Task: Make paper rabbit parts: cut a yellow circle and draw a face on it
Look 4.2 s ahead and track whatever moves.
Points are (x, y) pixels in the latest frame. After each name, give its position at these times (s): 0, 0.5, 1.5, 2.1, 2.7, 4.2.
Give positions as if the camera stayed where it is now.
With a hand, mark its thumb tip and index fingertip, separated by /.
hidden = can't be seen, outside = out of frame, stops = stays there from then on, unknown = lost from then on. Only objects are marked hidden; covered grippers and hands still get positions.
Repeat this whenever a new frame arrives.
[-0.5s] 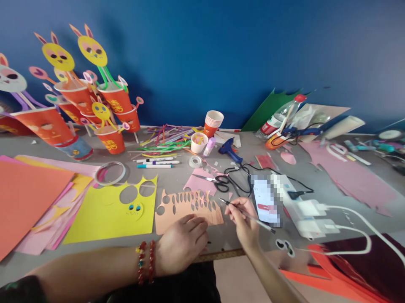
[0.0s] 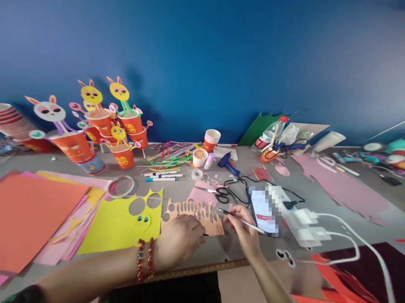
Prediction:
clear-barrel black pen: (243, 222) (219, 237) (190, 211) (181, 185) (175, 181) (170, 179)
black pen cap: (206, 235) (189, 232) (164, 222) (164, 187) (162, 182) (158, 180)
left hand: (203, 237)/(203, 236) (192, 234)/(192, 235) (175, 226)/(180, 220) (170, 181)/(174, 184) (169, 187)/(167, 189) (164, 182)/(165, 183)
right hand: (228, 213)/(230, 214) (208, 226)/(209, 237) (183, 210)/(182, 231) (180, 178)/(190, 198) (202, 177)/(201, 188) (203, 199)/(204, 202)

